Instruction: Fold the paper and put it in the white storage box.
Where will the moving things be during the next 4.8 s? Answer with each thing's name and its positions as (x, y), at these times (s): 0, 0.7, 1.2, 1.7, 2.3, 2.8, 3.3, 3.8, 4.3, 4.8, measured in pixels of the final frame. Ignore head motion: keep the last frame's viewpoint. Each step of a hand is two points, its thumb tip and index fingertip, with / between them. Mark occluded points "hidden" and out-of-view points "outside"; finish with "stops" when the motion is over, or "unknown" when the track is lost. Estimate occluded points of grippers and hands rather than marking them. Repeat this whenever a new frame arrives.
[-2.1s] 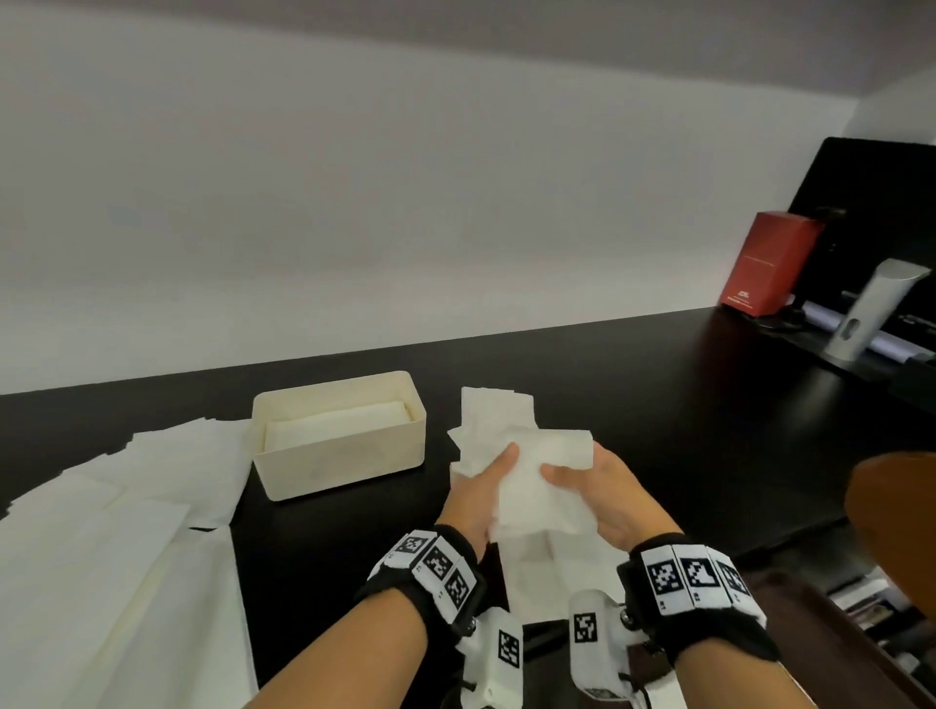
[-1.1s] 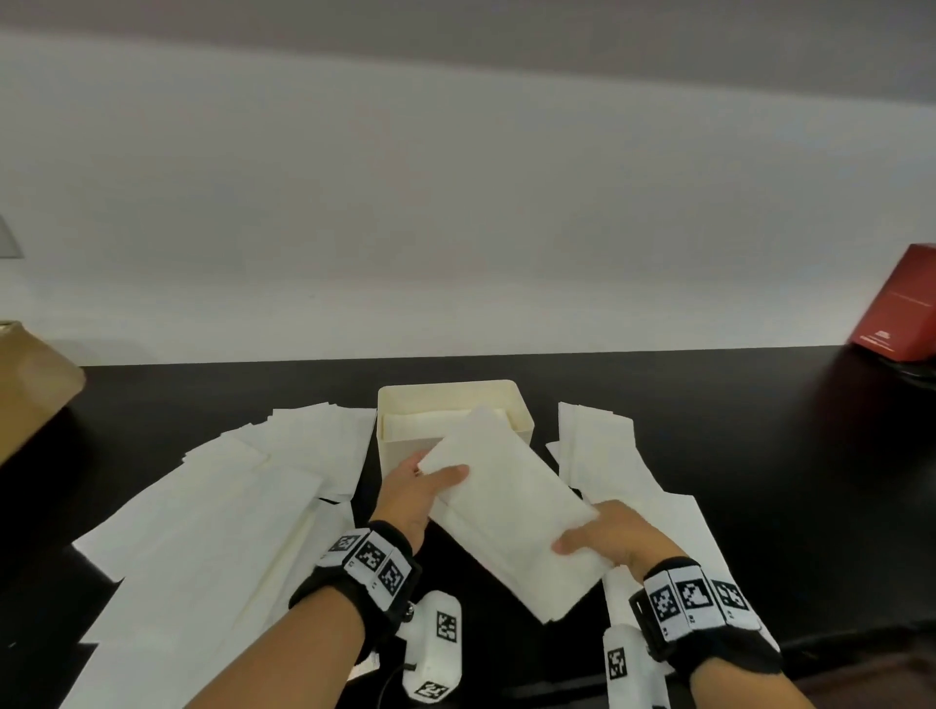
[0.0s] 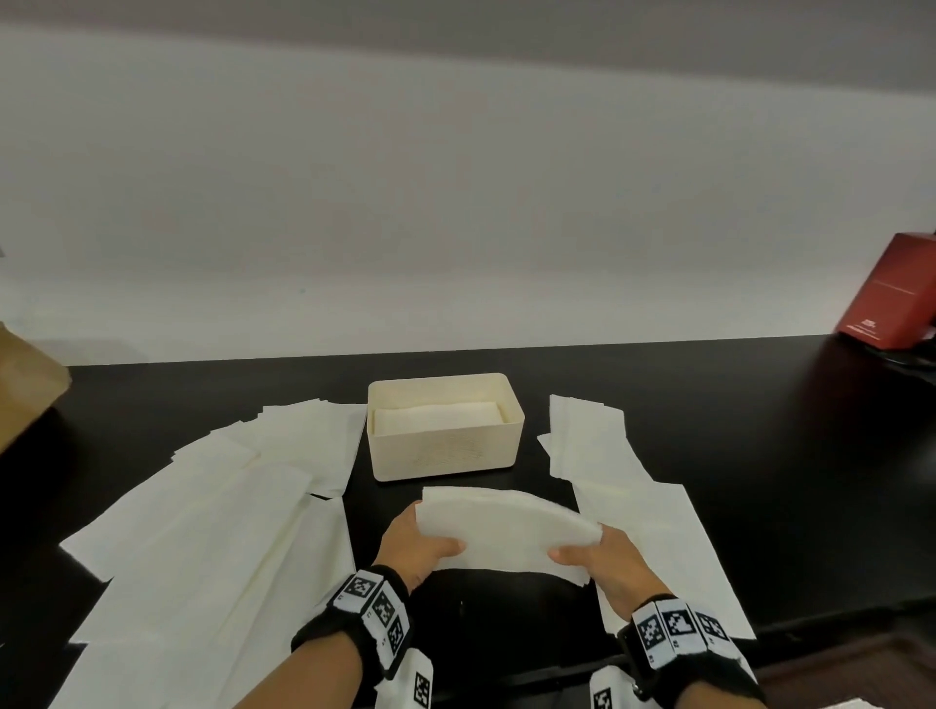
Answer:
stack of white paper sheets: (505, 532) (489, 521) (486, 518) (490, 529) (454, 378) (442, 407) (441, 415) stops
stack of white paper sheets: (663, 545) (663, 545) (663, 545) (663, 545) (663, 545) (663, 545) (663, 545) (663, 545) (655, 570) (638, 593)
left hand: (462, 545)/(445, 510) (454, 508)/(438, 502) (451, 524)/(429, 491) (445, 533)/(430, 506) (399, 386)/(383, 373) (396, 407)/(398, 416) (437, 397)/(430, 391) (536, 481)/(532, 469) (582, 573)/(549, 545) (569, 592)/(542, 571)
right hand: (546, 556)/(551, 530) (534, 538)/(532, 519) (528, 540)/(532, 521) (536, 549)/(552, 532) (514, 380)/(521, 336) (485, 409)/(484, 420) (524, 415)/(534, 397) (663, 577)/(722, 567) (617, 606)/(646, 597) (611, 553)/(618, 579)

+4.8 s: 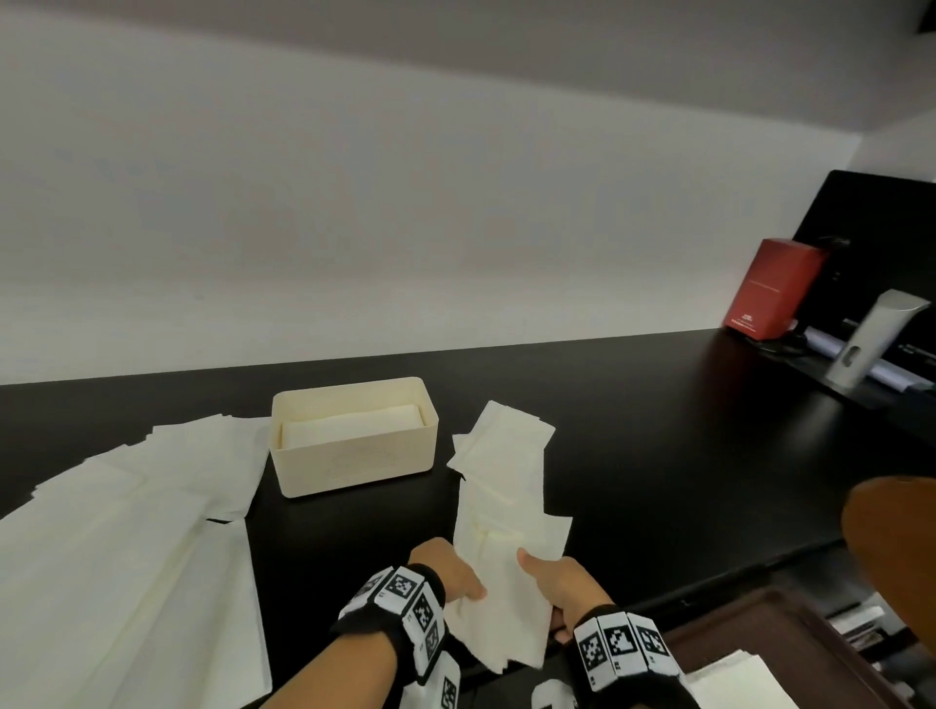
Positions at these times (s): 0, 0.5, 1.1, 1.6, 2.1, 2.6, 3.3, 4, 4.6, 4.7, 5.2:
stack of white paper sheets: (506, 585) (417, 557) (383, 501) (367, 532) (376, 550) (390, 558) (391, 544) (356, 421) stops
left hand: (482, 589)/(458, 572) (400, 551)/(395, 531) (354, 526)/(353, 498) (364, 507)/(363, 486) (346, 505)/(337, 482) (334, 564)/(323, 539) (343, 553)/(330, 527) (296, 414)/(301, 403) (303, 417)/(301, 421) (304, 417)/(300, 422) (462, 396)/(467, 388)
right hand: (521, 546)/(530, 570) (448, 521)/(475, 557) (390, 505)/(389, 497) (368, 501)/(366, 503) (401, 605)/(406, 514) (446, 554)/(445, 523) (433, 551)/(443, 522) (411, 397)/(405, 395) (407, 408)/(404, 409) (403, 408)/(400, 414) (506, 447)/(532, 444)

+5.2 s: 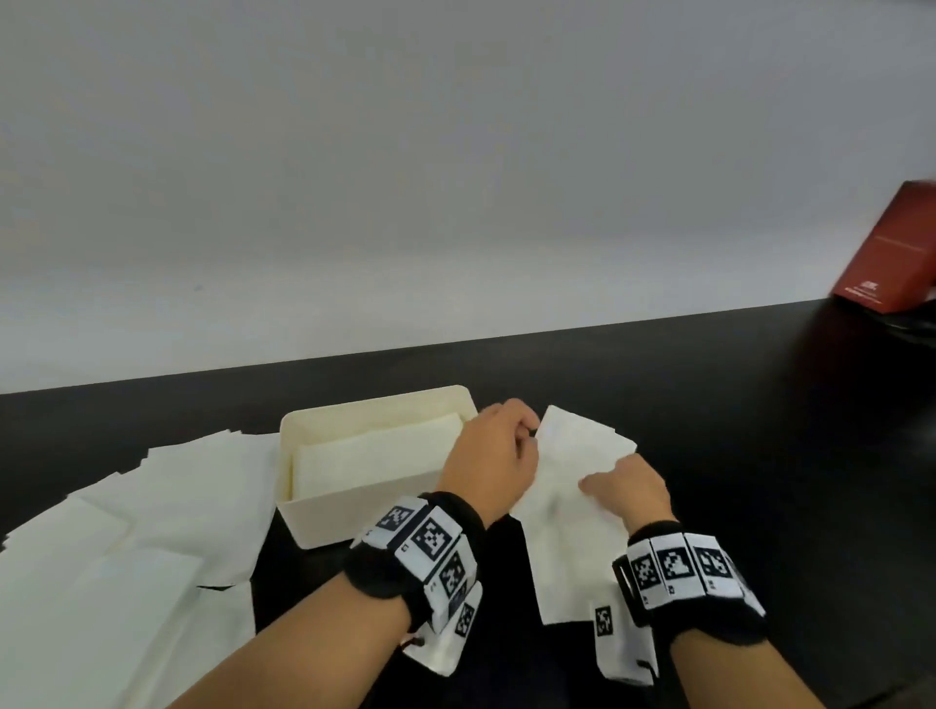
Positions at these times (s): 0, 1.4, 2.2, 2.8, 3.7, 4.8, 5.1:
stack of white paper sheets: (570, 515) (570, 583) (534, 587) (544, 590) (500, 620) (491, 622) (481, 617)
left hand: (526, 427)/(532, 413) (549, 574)/(496, 543) (507, 633)/(486, 605) (542, 679)/(487, 628) (432, 636)/(421, 602) (414, 551)/(410, 554) (376, 541)/(379, 543)
right hand: (580, 481)/(611, 471) (623, 650)/(614, 633) (580, 638)/(572, 640) (541, 679)/(580, 642) (573, 655)/(570, 628) (542, 648)/(539, 595) (536, 629)/(539, 604)

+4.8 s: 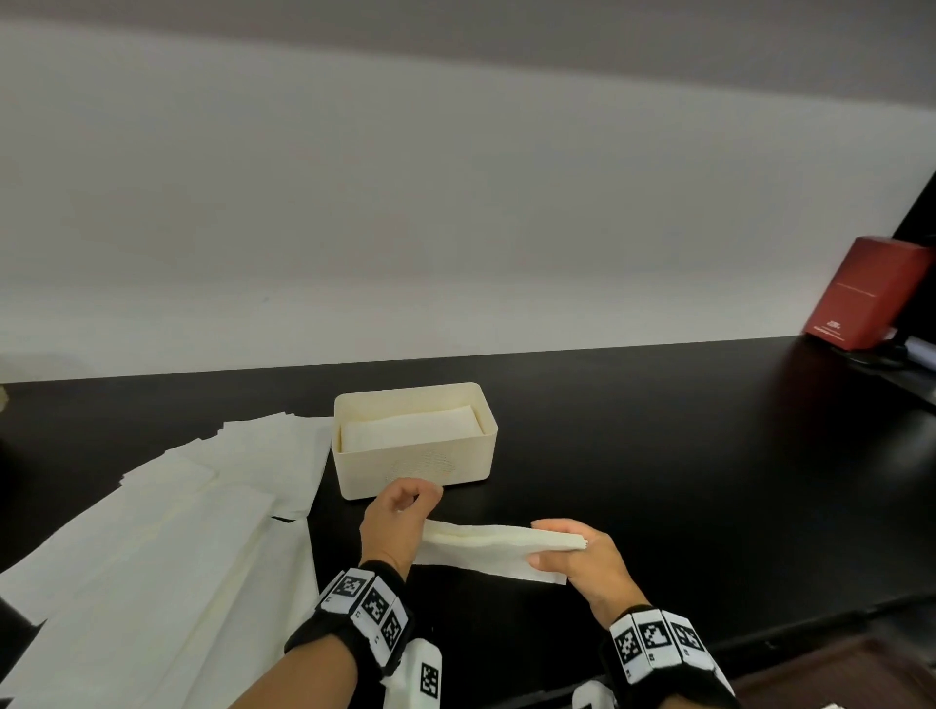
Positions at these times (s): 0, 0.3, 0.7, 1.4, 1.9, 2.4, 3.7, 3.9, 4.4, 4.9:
stack of white paper sheets: (493, 550) (485, 546) (492, 545) (469, 487) (409, 410) (409, 429) stops
stack of white paper sheets: (178, 582) (178, 582) (178, 582) (178, 582) (178, 582) (178, 582) (237, 596) (245, 600) (268, 583) (336, 599)
left hand: (439, 486)/(437, 487) (410, 482)/(413, 483) (435, 477)/(426, 474) (420, 484)/(403, 458) (361, 402)/(342, 377) (365, 427)/(348, 426) (181, 606)/(121, 597) (205, 621)/(166, 610) (180, 609)/(154, 598) (248, 637)/(227, 634)
right hand: (530, 565)/(529, 528) (526, 553)/(529, 535) (529, 565)/(531, 535) (510, 489)/(518, 470) (462, 396)/(465, 357) (465, 416)/(465, 417) (217, 581)/(244, 597) (217, 584)/(238, 606) (285, 590)/(275, 597) (394, 542)/(386, 552)

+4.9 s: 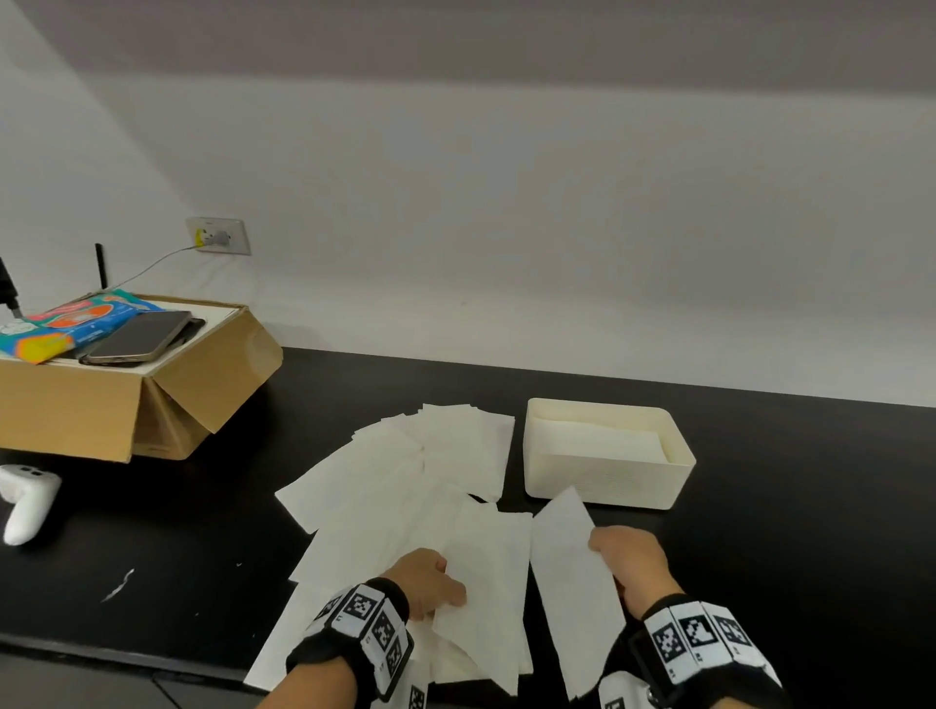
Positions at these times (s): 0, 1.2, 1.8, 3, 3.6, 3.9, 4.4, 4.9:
stack of white paper sheets: (505, 585) (491, 562) (471, 586) (462, 583) (453, 583) (456, 585) (499, 583) (515, 570)
left hand: (462, 593)/(450, 584) (468, 559)/(471, 533) (378, 543)/(374, 527) (369, 542)/(377, 514) (366, 533)/(375, 525) (362, 532)/(380, 519) (480, 559)/(487, 549) (486, 519)/(449, 505)
right hand: (591, 547)/(586, 554) (502, 529)/(536, 530) (486, 563)/(486, 556) (486, 566)/(479, 557) (479, 562)/(472, 555) (479, 567)/(475, 558) (522, 540)/(499, 558) (525, 551)/(517, 530)

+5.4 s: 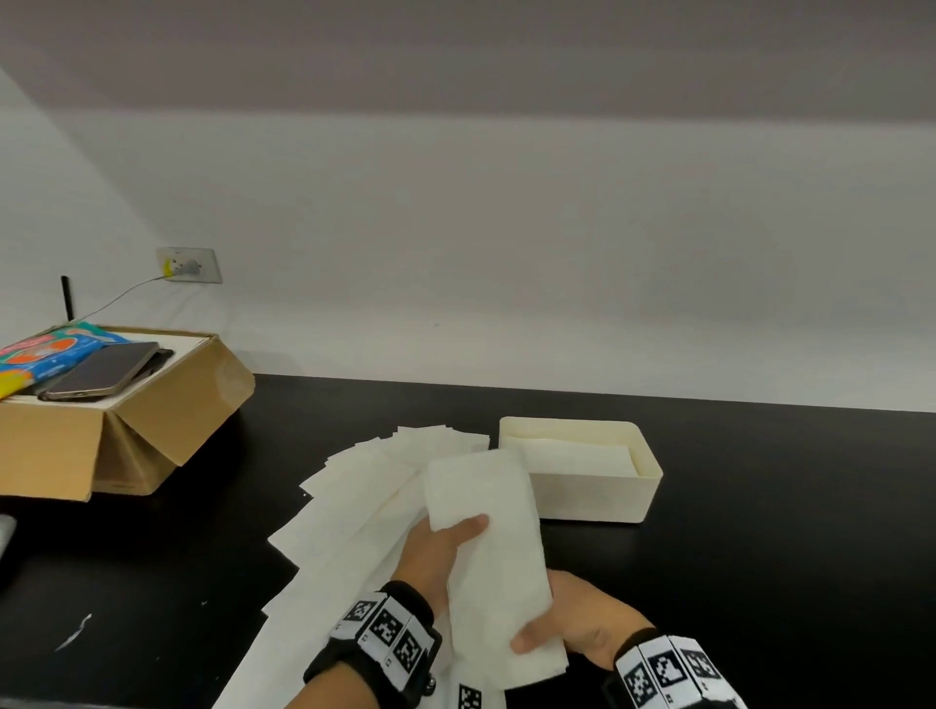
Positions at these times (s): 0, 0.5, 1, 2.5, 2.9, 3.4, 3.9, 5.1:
stack of white paper sheets: (494, 567) (555, 580) (578, 584) (579, 446) (575, 456) stops
loose white paper sheets: (336, 563) (336, 563) (336, 563) (336, 563) (336, 563) (364, 568) (379, 591) (374, 597)
left hand: (487, 523)/(481, 510) (506, 608)/(494, 577) (543, 588)/(524, 560) (522, 437)/(517, 415) (527, 446)/(525, 432) (404, 488)/(378, 490) (353, 572)/(321, 527) (338, 611)/(335, 602)
right hand: (508, 648)/(486, 594) (620, 568)/(622, 551) (624, 608)/(624, 578) (636, 443)/(625, 413) (622, 454)/(619, 455) (505, 494)/(502, 487) (398, 569)/(425, 556) (377, 557)/(391, 563)

